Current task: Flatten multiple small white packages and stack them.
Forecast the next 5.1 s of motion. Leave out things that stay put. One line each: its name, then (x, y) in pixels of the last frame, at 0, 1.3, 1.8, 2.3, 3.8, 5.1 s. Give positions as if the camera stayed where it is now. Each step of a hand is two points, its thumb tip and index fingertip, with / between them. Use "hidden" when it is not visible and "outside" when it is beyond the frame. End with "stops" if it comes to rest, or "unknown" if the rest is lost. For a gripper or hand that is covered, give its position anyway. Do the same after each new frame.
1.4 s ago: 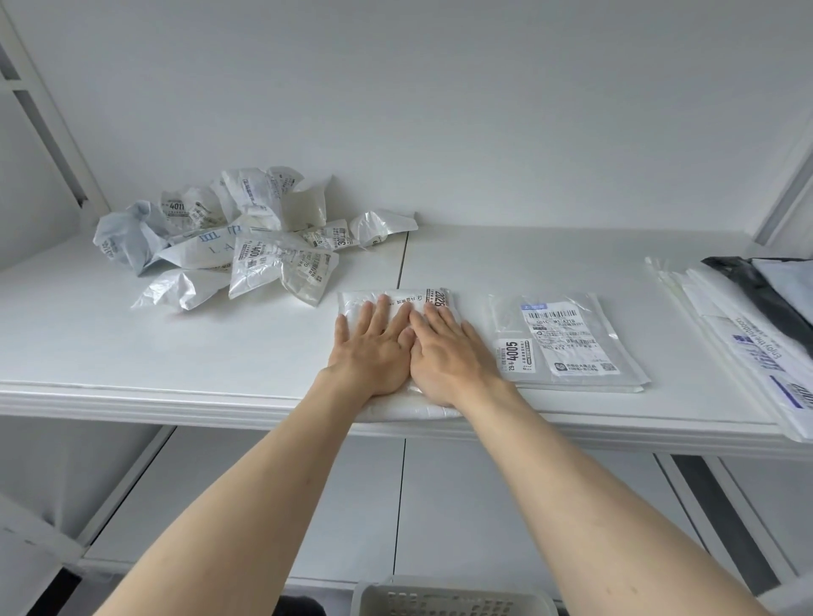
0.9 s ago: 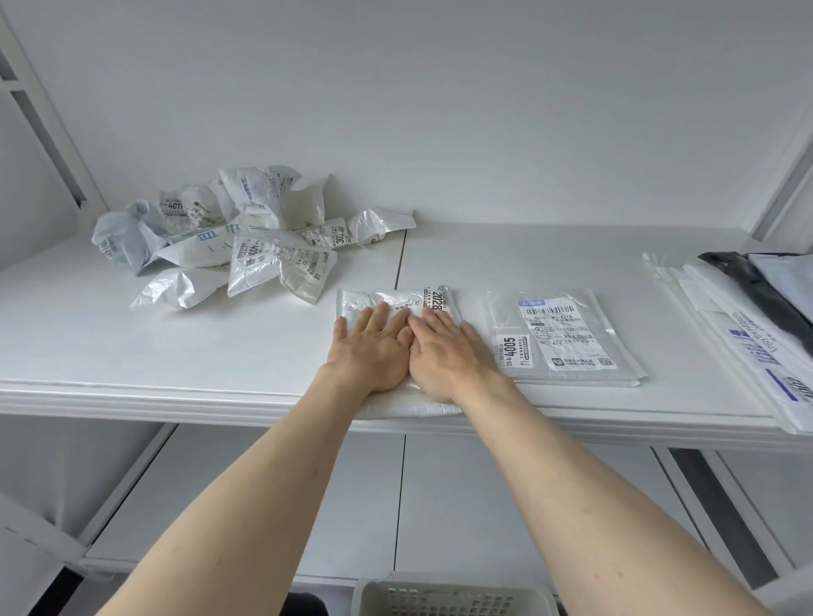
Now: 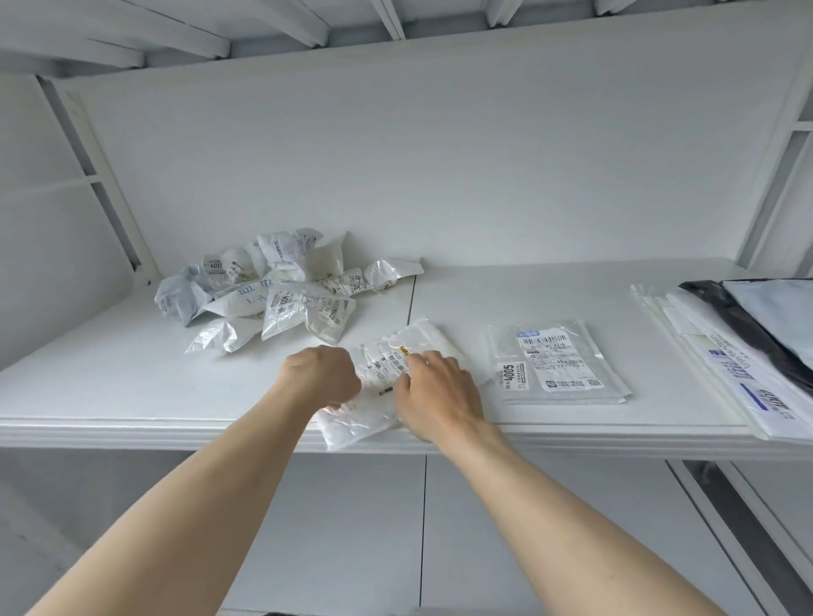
white bubble mailer marked 2028: (391, 378) (410, 394) (437, 387) (428, 384) hidden hidden
bunch of flat clear packages marked 4005: (554, 361) (554, 361) (553, 358) (529, 290) (529, 368) (547, 389)
small white package marked 4003: (306, 310) (306, 310) (306, 310) (306, 310) (306, 310) (399, 346)
left hand: (336, 379)/(333, 397) (392, 359)/(397, 345) (397, 344)/(413, 350) (350, 325)/(388, 323) (408, 335)/(413, 321) (350, 392)/(353, 323)
right hand: (407, 370)/(410, 365) (459, 333)/(460, 328) (554, 360)/(594, 360) (548, 296)/(544, 304) (504, 353)/(497, 319) (419, 323)/(448, 303)

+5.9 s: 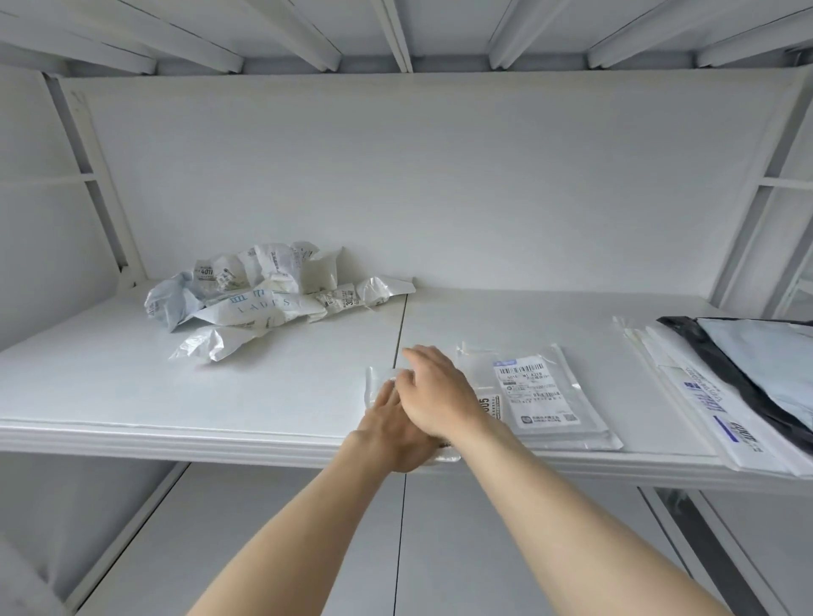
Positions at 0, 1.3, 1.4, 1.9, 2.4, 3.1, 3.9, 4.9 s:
small white package marked 4003: (400, 409) (481, 358) (510, 362) (528, 393) (515, 386) (539, 392) stops
left hand: (447, 421)/(448, 381) (424, 345)/(437, 323) (446, 350)/(459, 328) (493, 390)/(483, 376) (498, 395)/(491, 368) (403, 361)/(410, 345) (387, 314)/(386, 312) (374, 322)/(370, 308)
right hand: (405, 366)/(402, 359) (501, 365)/(517, 321) (533, 356)/(544, 320) (552, 392)/(554, 372) (515, 381)/(504, 363) (415, 381)/(413, 360) (414, 367)/(400, 349) (433, 288)/(459, 306)

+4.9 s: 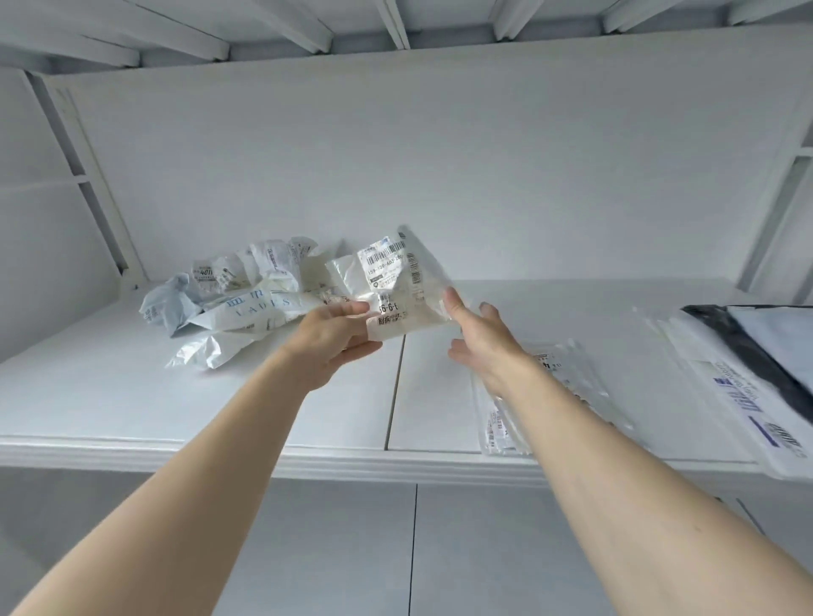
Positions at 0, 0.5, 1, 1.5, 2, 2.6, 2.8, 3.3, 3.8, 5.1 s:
small white package marked 4003: (565, 391) (565, 391) (565, 391) (565, 391) (565, 391) (565, 391) (565, 391) (565, 391) (537, 387) (601, 356)
small white package marked 1-9-99: (391, 285) (512, 307) (427, 401) (395, 409) (396, 411) (395, 413) (395, 413) (417, 415) (416, 414) (545, 396)
left hand: (375, 324)/(371, 309) (454, 356)/(464, 349) (391, 403)/(383, 415) (388, 379)/(385, 341) (392, 404)/(386, 376) (392, 405)/(388, 376) (392, 409)/(387, 379) (388, 397)/(374, 365) (403, 401)/(360, 362) (475, 371)/(472, 351)
right hand: (438, 285)/(468, 302) (551, 313)/(547, 328) (478, 366)/(494, 315) (399, 384)/(398, 353) (400, 393)/(398, 365) (401, 398)/(399, 370) (399, 398)/(398, 371) (430, 389)/(424, 326) (496, 443)/(537, 358) (626, 351)/(604, 323)

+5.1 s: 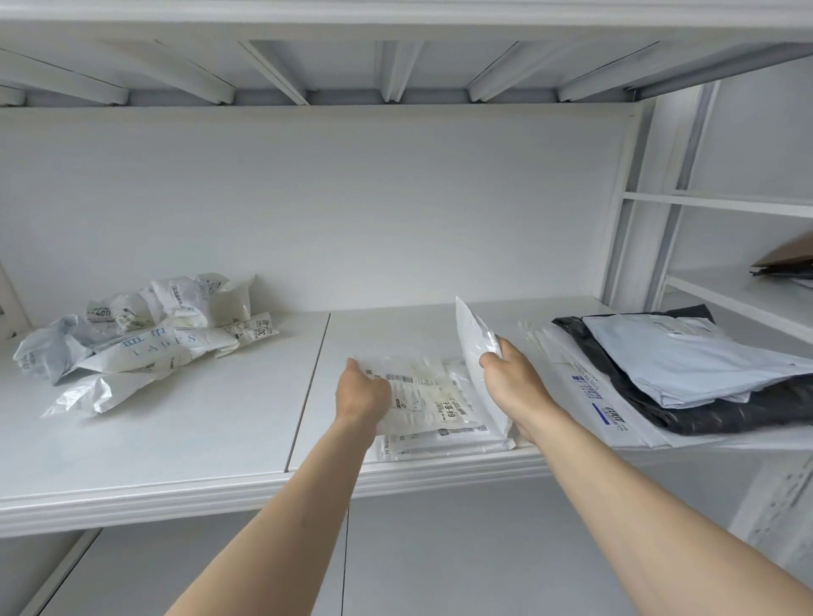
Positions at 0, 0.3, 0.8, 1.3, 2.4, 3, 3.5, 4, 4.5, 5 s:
small white package marked 4003: (480, 365) (490, 324) (471, 390) (474, 388) (488, 374) (508, 366) (470, 384) (456, 379) (441, 393) (432, 399)
small white package marked 1-9-99: (419, 399) (447, 399) (401, 394) (404, 400) (418, 394) (452, 431) (452, 431) (452, 431) hidden hidden
left hand: (374, 387)/(372, 370) (420, 408)/(402, 379) (399, 408)/(412, 394) (403, 422)/(392, 379) (380, 404)/(384, 418) (397, 418)/(393, 432) (390, 416)/(376, 416) (402, 410)/(393, 393) (394, 409)/(394, 427) (349, 392)/(337, 372)
right hand: (487, 356)/(472, 335) (496, 342)/(502, 312) (419, 397)/(425, 406) (473, 393)/(515, 365) (521, 380)/(504, 379) (536, 371)/(535, 375) (495, 388)/(492, 388) (483, 381)/(484, 379) (480, 400)/(447, 387) (401, 370)/(395, 375)

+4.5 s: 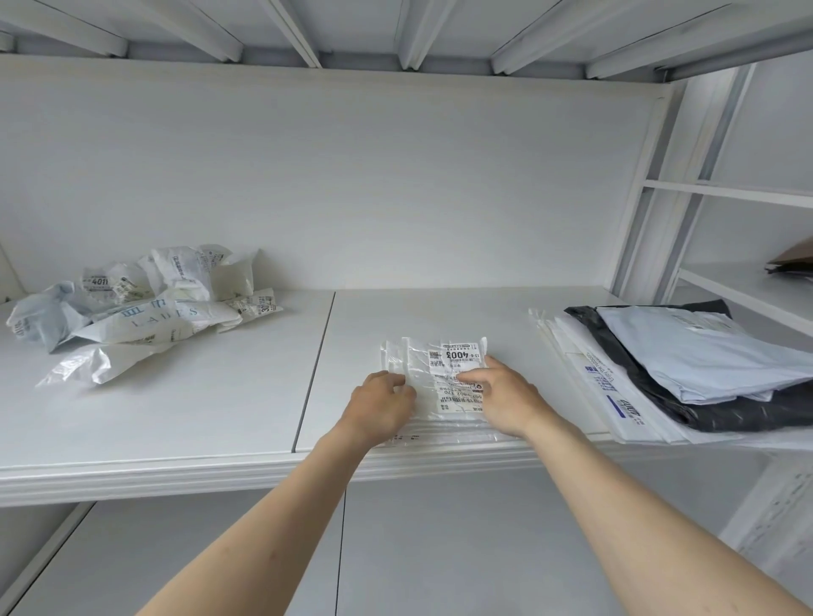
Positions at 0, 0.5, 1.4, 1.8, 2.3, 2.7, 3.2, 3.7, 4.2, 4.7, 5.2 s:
small white package marked 4003: (447, 378) (437, 385) (463, 381) stops
small white package with red logo: (91, 365) (91, 365) (88, 361) (201, 335) (330, 363) (326, 389) (322, 434) (315, 431) (317, 425) (335, 410) (339, 343)
left hand: (403, 393)/(400, 412) (355, 374)/(343, 353) (134, 395)/(109, 377) (191, 324)/(209, 329) (275, 359)/(266, 355) (258, 417)/(263, 399) (295, 402)/(307, 395) (305, 415)/(306, 381) (302, 404)/(310, 379) (298, 402)/(301, 379) (259, 327)/(282, 343)
right hand: (490, 388)/(456, 373) (411, 354)/(403, 358) (230, 402)/(223, 388) (273, 368)/(292, 331) (367, 359)/(373, 343) (370, 346)/(378, 318) (316, 384)/(314, 372) (314, 388)/(318, 395) (311, 401)/(316, 376) (299, 451)/(318, 402) (368, 357)/(350, 337)

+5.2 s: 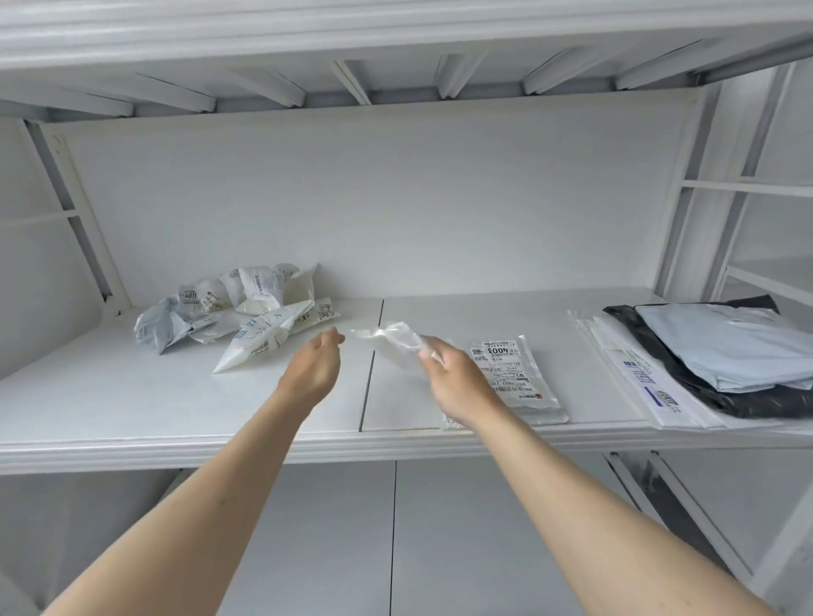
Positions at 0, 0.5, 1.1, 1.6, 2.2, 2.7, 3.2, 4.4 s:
small white package with red logo: (396, 338) (485, 369) (496, 362) (493, 372) (512, 371) stops
white package with light blue lettering: (263, 335) (263, 335) (263, 335) (263, 335) (263, 335) (263, 335) (287, 329) (379, 364)
left hand: (334, 324)/(348, 339) (427, 364)/(434, 360) (462, 384)/(460, 366) (458, 380)/(464, 380) (384, 367)/(387, 358) (249, 373)/(245, 375) (294, 378)/(293, 358) (354, 396)/(352, 379)
right hand: (422, 348)/(406, 332) (483, 397)/(481, 368) (526, 379)/(503, 363) (522, 370)/(507, 365) (430, 368)/(419, 360) (325, 380)/(315, 372) (356, 381)/(345, 374) (413, 372)/(408, 350)

